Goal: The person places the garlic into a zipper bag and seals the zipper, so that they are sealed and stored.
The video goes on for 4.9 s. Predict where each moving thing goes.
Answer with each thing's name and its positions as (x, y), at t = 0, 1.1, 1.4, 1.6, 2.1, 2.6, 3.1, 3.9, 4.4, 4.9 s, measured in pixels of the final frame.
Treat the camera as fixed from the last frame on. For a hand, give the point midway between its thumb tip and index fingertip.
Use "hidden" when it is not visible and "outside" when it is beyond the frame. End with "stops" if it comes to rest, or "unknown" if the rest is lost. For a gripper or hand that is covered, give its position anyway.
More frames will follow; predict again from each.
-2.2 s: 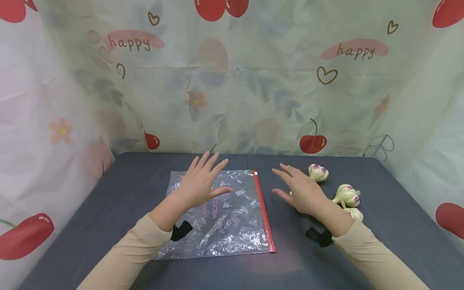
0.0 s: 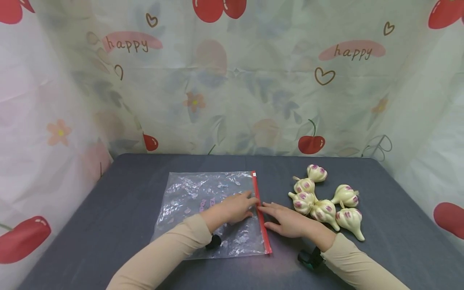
left hand: (256, 206) (251, 204) (247, 201) (244, 197) (237, 190) (238, 189) stops
right hand: (260, 213) (254, 217) (254, 217) (255, 218) (256, 218) (255, 214) (257, 207) (280, 194) (293, 193) (295, 196)

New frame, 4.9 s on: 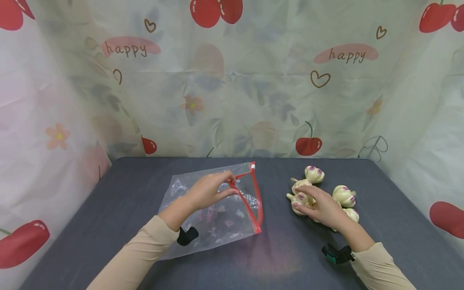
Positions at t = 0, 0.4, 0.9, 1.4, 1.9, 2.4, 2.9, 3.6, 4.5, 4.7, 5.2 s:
white garlic bulb with purple streaks: (301, 203) (300, 203) (300, 203) (300, 202) (299, 196) (298, 189) (292, 186) (282, 185) (271, 188) (267, 189) (259, 192)
right hand: (293, 197) (292, 197) (293, 197) (293, 196) (293, 192) (293, 185) (288, 183) (279, 183) (268, 186) (265, 187) (257, 190)

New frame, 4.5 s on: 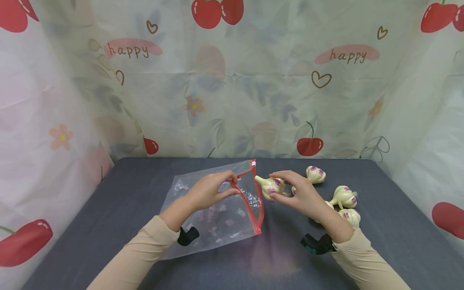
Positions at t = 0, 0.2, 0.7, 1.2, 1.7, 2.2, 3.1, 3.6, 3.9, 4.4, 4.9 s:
white garlic bulb with purple streaks: (272, 188) (268, 189) (260, 192) (255, 194) (251, 197) (236, 208) (231, 210) stops
right hand: (269, 186) (266, 187) (258, 191) (252, 193) (249, 194) (246, 194) (272, 186) (285, 180) (293, 176) (296, 178) (297, 181)

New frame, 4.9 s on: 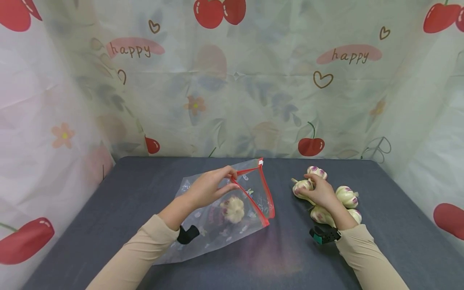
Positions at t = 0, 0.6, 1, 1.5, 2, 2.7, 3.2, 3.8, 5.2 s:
white garlic bulb with purple streaks: (303, 189) (303, 189) (303, 189) (303, 187) (303, 183) (301, 178) (297, 176) (287, 179) (265, 190)
right hand: (298, 181) (297, 183) (298, 182) (299, 180) (299, 177) (298, 171) (294, 170) (286, 174) (263, 185)

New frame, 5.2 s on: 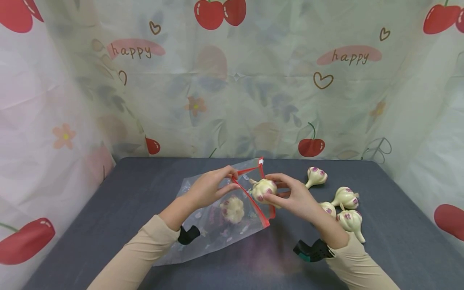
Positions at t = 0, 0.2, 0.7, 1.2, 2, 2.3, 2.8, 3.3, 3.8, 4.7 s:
white garlic bulb with purple streaks: (232, 209) (232, 209) (232, 209) (232, 209) (227, 213) (224, 214) (218, 217) stops
white garlic bulb with purple streaks: (265, 191) (262, 192) (259, 194) (256, 196) (248, 205) (246, 207) (240, 211) (237, 212) stops
right hand: (263, 185) (260, 186) (256, 189) (254, 190) (250, 195) (250, 197) (256, 194) (267, 189) (282, 186) (305, 186)

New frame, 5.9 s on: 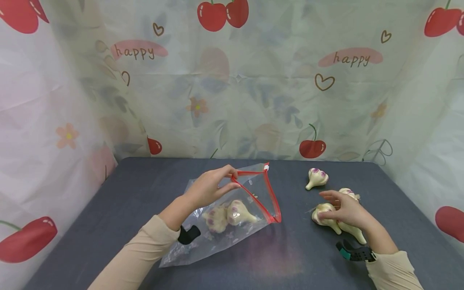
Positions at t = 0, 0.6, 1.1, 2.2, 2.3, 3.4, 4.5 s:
white garlic bulb with purple streaks: (324, 215) (324, 214) (324, 214) (320, 202) (320, 200) (312, 190) (300, 186)
right hand: (314, 203) (313, 203) (314, 203) (315, 191) (313, 190) (308, 182) (298, 179)

